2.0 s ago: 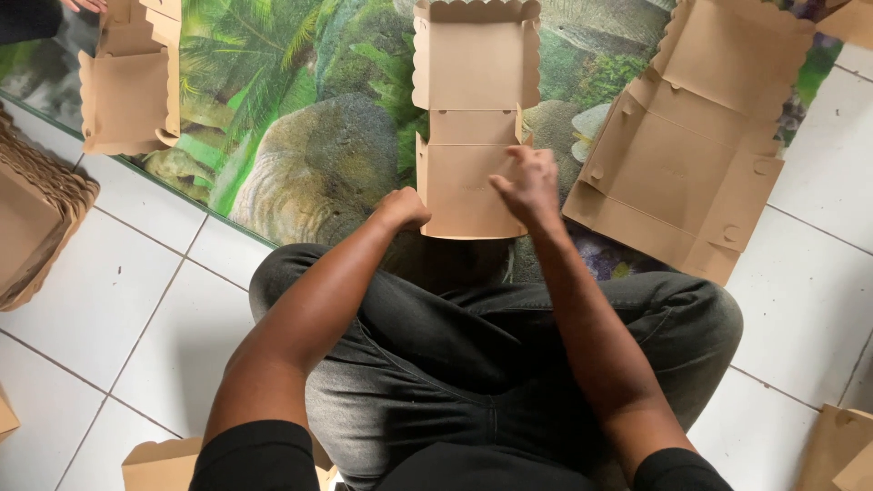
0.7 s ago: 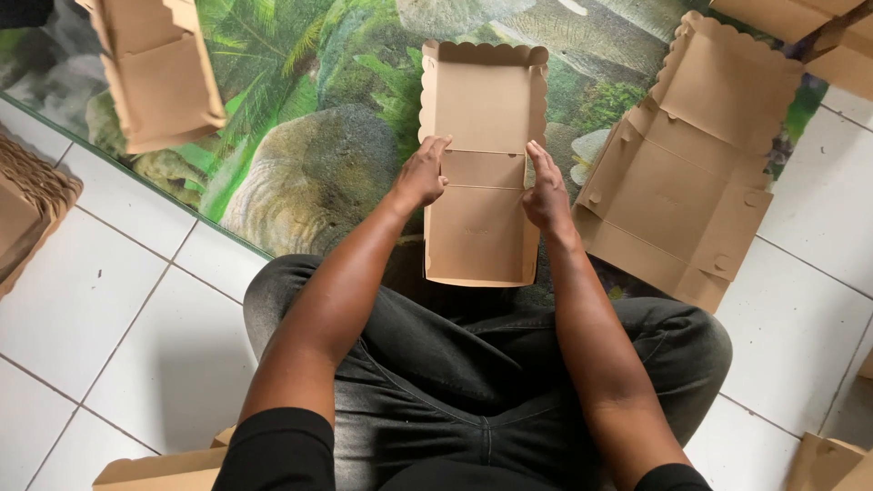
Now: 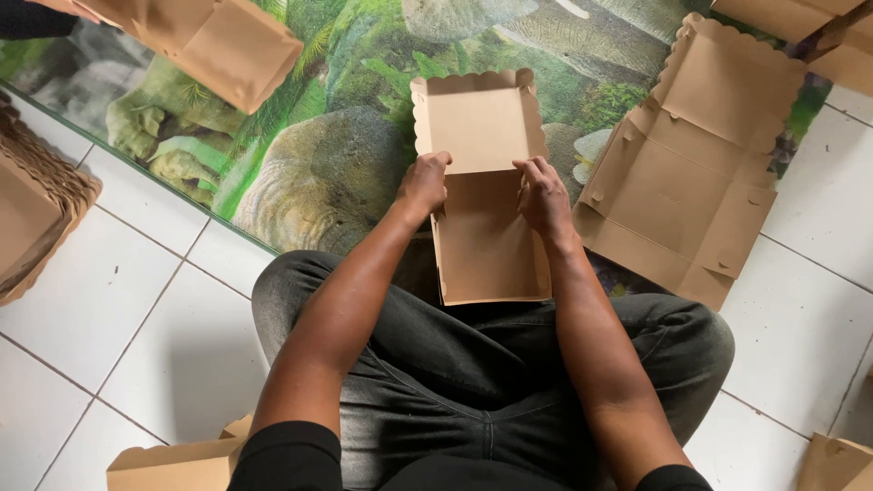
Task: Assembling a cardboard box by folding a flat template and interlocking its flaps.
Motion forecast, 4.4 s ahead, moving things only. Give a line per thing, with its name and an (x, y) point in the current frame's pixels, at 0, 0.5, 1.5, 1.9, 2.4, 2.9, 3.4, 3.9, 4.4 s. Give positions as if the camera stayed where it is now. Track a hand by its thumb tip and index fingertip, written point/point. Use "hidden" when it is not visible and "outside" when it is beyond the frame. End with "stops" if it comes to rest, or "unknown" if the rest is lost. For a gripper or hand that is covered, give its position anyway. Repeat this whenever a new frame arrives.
brown cardboard box with scalloped lid: (484, 184) (488, 191) (490, 206) stops
left hand: (440, 188)/(449, 162) (445, 214)/(454, 179) (509, 212)/(519, 201) (543, 216)/(525, 216) (533, 216)/(527, 217) (529, 217)/(527, 217) (534, 221)/(531, 213) stops
right hand: (529, 189)/(514, 164) (528, 218)/(517, 183) (538, 217)/(526, 209) (547, 216)/(561, 199) (542, 218)/(552, 204) (540, 220)/(555, 205) (544, 218)/(548, 208) (546, 221)/(544, 207) (546, 219)/(539, 206)

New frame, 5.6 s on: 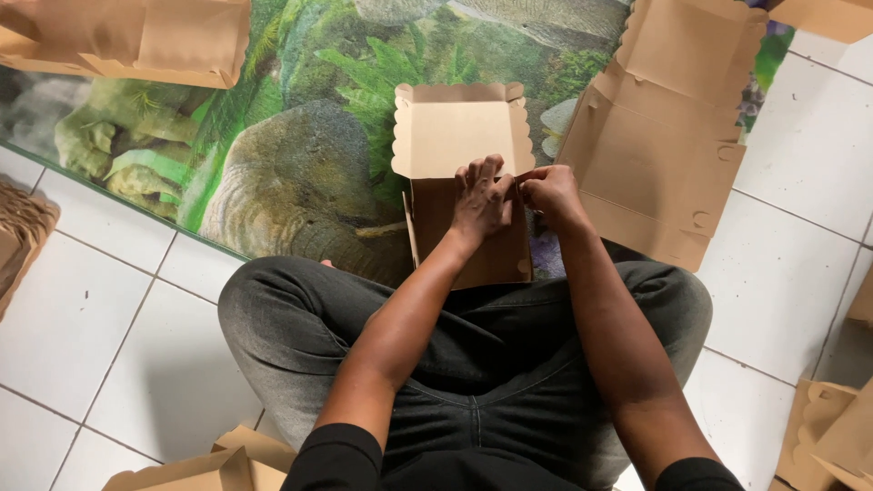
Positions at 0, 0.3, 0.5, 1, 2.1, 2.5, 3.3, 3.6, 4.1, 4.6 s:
left hand: (508, 207)/(508, 187) (507, 207)/(512, 190) (505, 186)/(500, 189) (516, 187)/(515, 186) (438, 184)/(441, 184) (413, 152)/(381, 141) (422, 191)/(404, 169) (424, 200)/(409, 174) (427, 218)/(414, 198) (430, 207)/(404, 189)
right hand: (521, 187)/(515, 178) (521, 185)/(519, 177) (518, 183)/(516, 176) (526, 184)/(521, 179) (520, 188)/(519, 184) (504, 178)/(517, 185) (421, 199)/(428, 189) stops

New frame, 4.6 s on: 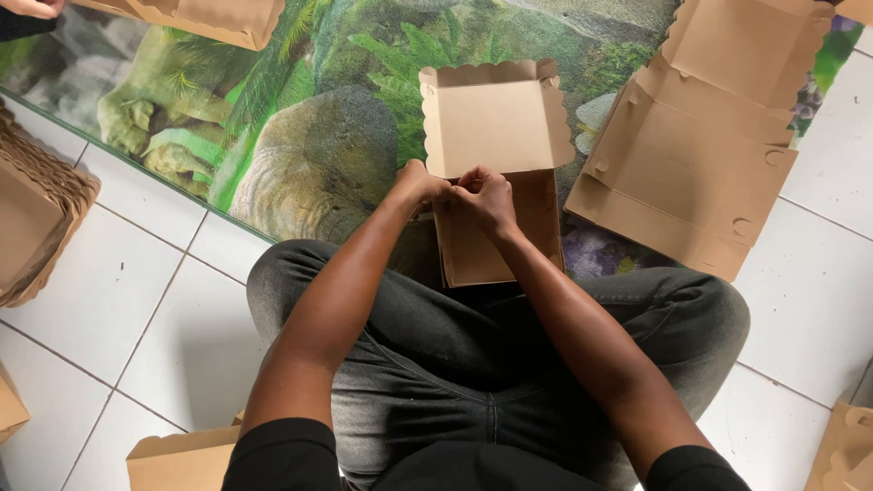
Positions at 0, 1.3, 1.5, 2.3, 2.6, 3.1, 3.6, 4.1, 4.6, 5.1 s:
brown cardboard box with scalloped lid: (498, 172) (498, 173) (499, 172) (494, 172) (494, 171) (495, 155) stops
left hand: (457, 200)/(431, 180) (455, 201)/(434, 185) (453, 198)/(438, 191) (442, 193)/(432, 190) (434, 119)/(378, 128) (435, 71)/(424, 53) (423, 63)/(422, 47) (449, 64)/(449, 72) stops
right hand: (453, 190)/(458, 182) (453, 193)/(470, 195) (458, 193)/(473, 197) (496, 178)/(502, 166) (585, 125)/(599, 115) (569, 93)/(587, 71) (596, 90)/(577, 54) (594, 62)/(594, 71) (584, 66)/(589, 75) (590, 72)/(592, 72)

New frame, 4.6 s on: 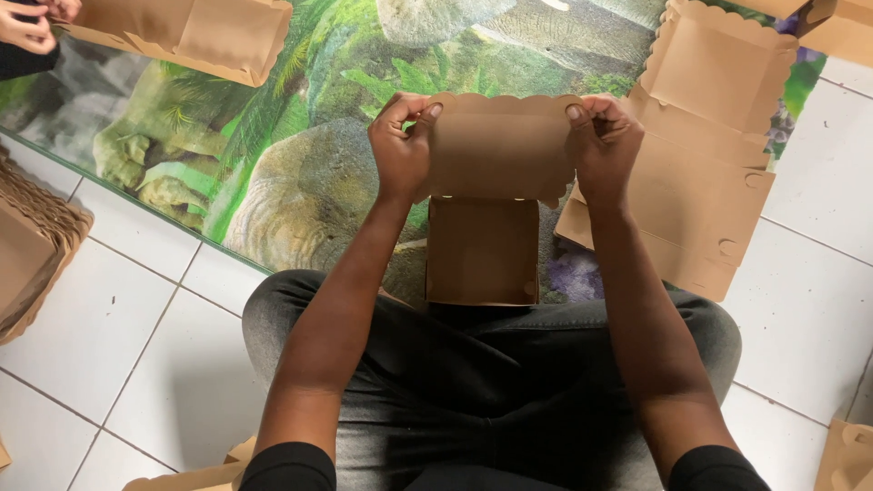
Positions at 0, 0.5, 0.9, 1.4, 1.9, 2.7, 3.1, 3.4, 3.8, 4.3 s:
left hand: (438, 103)/(438, 107) (438, 108)/(438, 111) (458, 121)/(425, 69) (565, 111)/(554, 88) (555, 124)/(555, 122) (556, 131)/(550, 129) (555, 126)/(549, 128) (558, 129)/(552, 129) (560, 130)/(554, 130) (547, 139)/(550, 132)
right hand: (569, 106)/(575, 114) (575, 111)/(577, 111) (564, 121)/(580, 100) (567, 122)/(583, 105) (561, 122)/(578, 102) (555, 122)/(574, 103) (551, 123)/(571, 111) (559, 126)/(580, 111) (557, 127)/(584, 110) (554, 130)/(596, 120)

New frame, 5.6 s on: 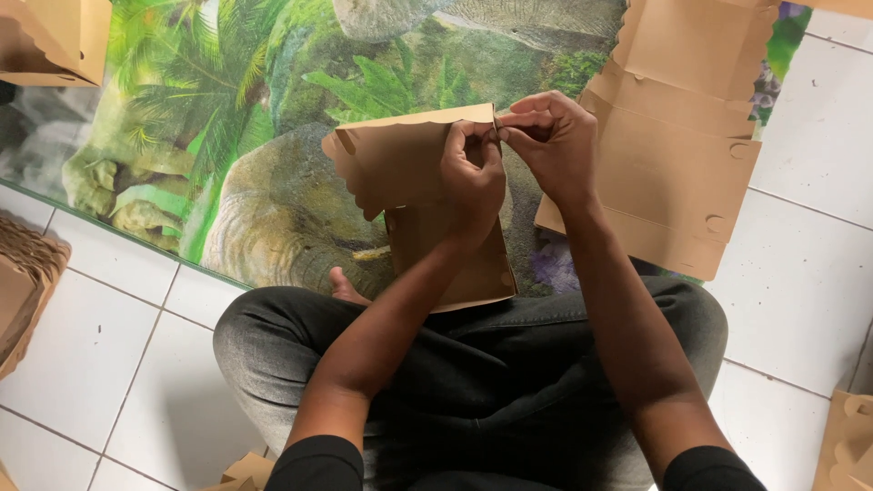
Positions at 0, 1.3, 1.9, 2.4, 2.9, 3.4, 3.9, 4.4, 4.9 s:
brown cardboard box with scalloped lid: (434, 203) (459, 188) (459, 182) (466, 186) (473, 189) stops
left hand: (486, 138)/(490, 134) (358, 157)/(352, 129) (379, 132)/(379, 134) (389, 132)/(389, 137) (422, 148)/(426, 150) (430, 152)/(431, 153) (429, 162)/(417, 166) (422, 164)/(415, 169) (424, 160)/(426, 163)
right hand: (497, 128)/(511, 114) (542, 107)/(546, 110) (555, 97)/(555, 119) (462, 139)/(465, 150) (450, 153)/(462, 154) (450, 155)/(462, 156) (440, 160)/(453, 161) (440, 160)/(454, 158) (431, 162)/(451, 155)

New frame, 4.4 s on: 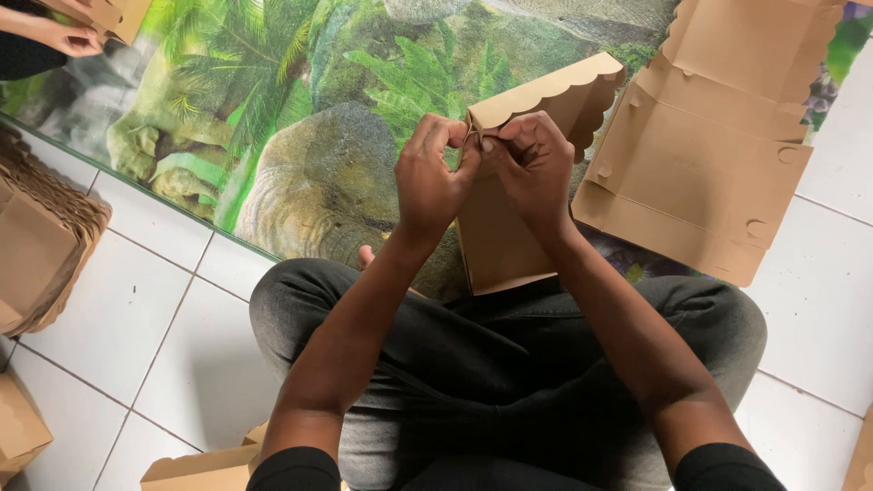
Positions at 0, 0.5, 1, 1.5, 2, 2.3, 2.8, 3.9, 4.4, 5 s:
brown cardboard box with scalloped lid: (518, 170) (523, 171) (530, 173) (529, 177) (531, 171) (538, 177) (537, 177) (526, 171) (521, 187) (500, 161)
left hand: (471, 143)/(463, 148) (473, 139)/(475, 142) (479, 140)/(458, 145) (483, 143)/(479, 147) (471, 137)/(471, 139) (477, 142)/(481, 141) (481, 143)/(479, 150) (468, 129)/(456, 108) (443, 127)/(441, 106) (459, 131)/(428, 96)
right hand: (488, 140)/(503, 138) (480, 141)/(501, 135) (486, 139)/(508, 136) (494, 143)/(520, 153) (482, 136)/(497, 131) (489, 136)/(487, 130) (498, 139)/(489, 150) (486, 148)/(484, 135) (619, 143)/(608, 79) (575, 115)/(593, 85)

